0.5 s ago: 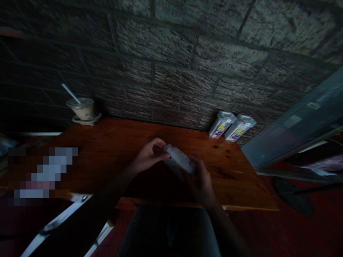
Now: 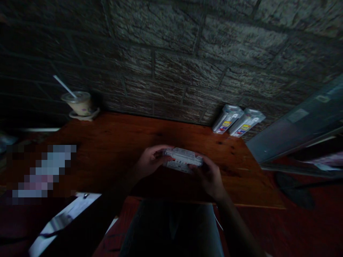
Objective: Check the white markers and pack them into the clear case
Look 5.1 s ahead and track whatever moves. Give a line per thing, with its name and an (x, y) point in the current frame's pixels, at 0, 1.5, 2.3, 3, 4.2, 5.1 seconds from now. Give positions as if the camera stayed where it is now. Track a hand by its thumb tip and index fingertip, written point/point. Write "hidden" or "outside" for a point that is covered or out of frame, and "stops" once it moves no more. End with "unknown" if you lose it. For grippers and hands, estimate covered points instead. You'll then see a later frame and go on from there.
clear plastic marker case: (182, 160) (176, 153) (179, 163) (177, 168) (193, 139) (188, 132)
left hand: (173, 158)/(173, 149) (183, 170)/(178, 149) (170, 160)/(169, 151) (173, 161)/(170, 153) (176, 135)/(181, 133) (175, 132)/(176, 129)
right hand: (191, 166)/(192, 155) (174, 173)/(178, 156) (191, 164)/(192, 154) (192, 163)/(191, 156) (209, 147)/(203, 141) (201, 135)/(198, 129)

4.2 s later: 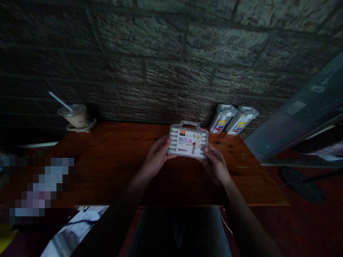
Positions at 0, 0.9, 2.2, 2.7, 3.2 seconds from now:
clear plastic marker case: (188, 141) (183, 134) (185, 135) (184, 136) (183, 138)
right hand: (204, 147)/(199, 142) (197, 136)/(193, 131) (196, 140)/(194, 133) (196, 135)/(192, 134) (191, 140)/(188, 139)

